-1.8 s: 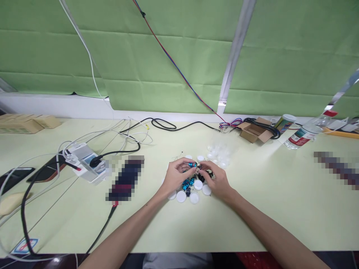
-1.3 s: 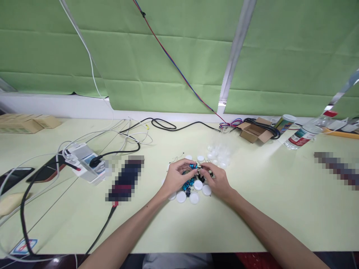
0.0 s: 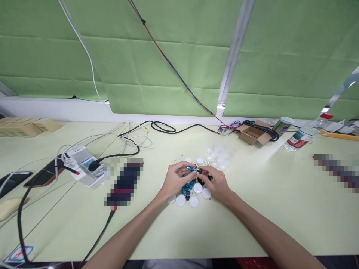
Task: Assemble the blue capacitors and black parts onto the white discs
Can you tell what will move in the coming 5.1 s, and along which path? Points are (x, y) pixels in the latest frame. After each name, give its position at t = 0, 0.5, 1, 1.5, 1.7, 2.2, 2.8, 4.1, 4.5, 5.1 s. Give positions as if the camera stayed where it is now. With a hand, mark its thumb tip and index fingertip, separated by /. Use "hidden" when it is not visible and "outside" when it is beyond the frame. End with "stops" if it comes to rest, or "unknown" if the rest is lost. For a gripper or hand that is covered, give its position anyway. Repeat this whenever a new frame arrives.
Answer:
right hand: (200, 175)/(197, 170) (202, 173)/(199, 177) (201, 173)/(200, 178) (201, 176)/(199, 170) (201, 175)/(199, 172) (204, 172)/(201, 180) (201, 175)/(199, 172) (202, 173)/(198, 171) (204, 171)/(203, 181) (201, 174)/(199, 170)

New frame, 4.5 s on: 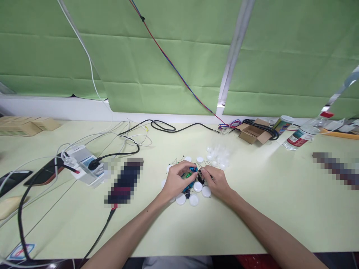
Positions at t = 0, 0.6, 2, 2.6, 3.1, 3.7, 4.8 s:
blue and black component with wire lead: (194, 169) (192, 167) (200, 162) (195, 167) stops
left hand: (197, 174)/(198, 169) (197, 172)/(195, 166) (185, 160)/(192, 168) (182, 155)/(191, 176) (186, 159)/(191, 174) (187, 158)/(193, 175) (190, 162)/(193, 177)
right hand: (204, 170)/(203, 179) (201, 173)/(198, 168) (206, 168)/(205, 164) (204, 171)/(201, 167) stops

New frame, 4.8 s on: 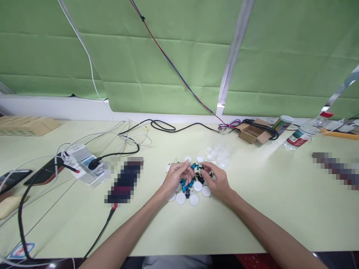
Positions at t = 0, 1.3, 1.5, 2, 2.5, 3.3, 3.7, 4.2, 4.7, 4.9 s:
right hand: (203, 171)/(200, 166) (205, 170)/(203, 176) (203, 172)/(202, 163) (203, 172)/(201, 167) (204, 171)/(201, 173) (202, 173)/(201, 166) (204, 170)/(201, 172) (203, 172)/(204, 177) (202, 172)/(206, 179) (202, 172)/(207, 179)

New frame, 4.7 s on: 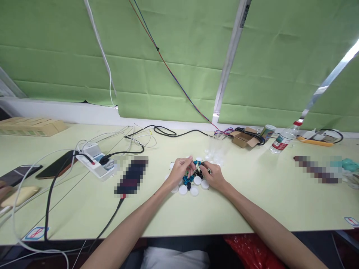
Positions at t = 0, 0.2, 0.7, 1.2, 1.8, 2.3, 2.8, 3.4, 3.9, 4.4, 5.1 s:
right hand: (201, 166)/(205, 173) (201, 166)/(205, 173) (201, 166)/(205, 173) (202, 165)/(200, 162) (203, 164)/(201, 168) (202, 165)/(200, 161) (202, 165)/(200, 165) (202, 167)/(201, 160) (202, 165)/(200, 164) (204, 162)/(205, 173) (201, 166)/(199, 163)

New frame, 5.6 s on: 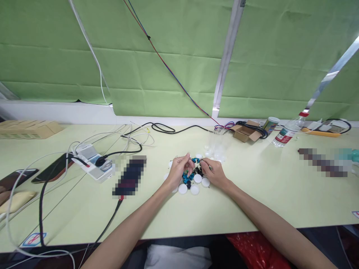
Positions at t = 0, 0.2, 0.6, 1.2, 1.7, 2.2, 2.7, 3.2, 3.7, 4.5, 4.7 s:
right hand: (202, 162)/(202, 170) (200, 164)/(199, 160) (200, 164)/(199, 160) (202, 162)/(204, 171) (200, 164)/(204, 172) (200, 164)/(198, 159) (202, 162)/(199, 168) (202, 162)/(202, 171) (200, 164)/(198, 160) (203, 162)/(203, 172) (202, 163)/(198, 159)

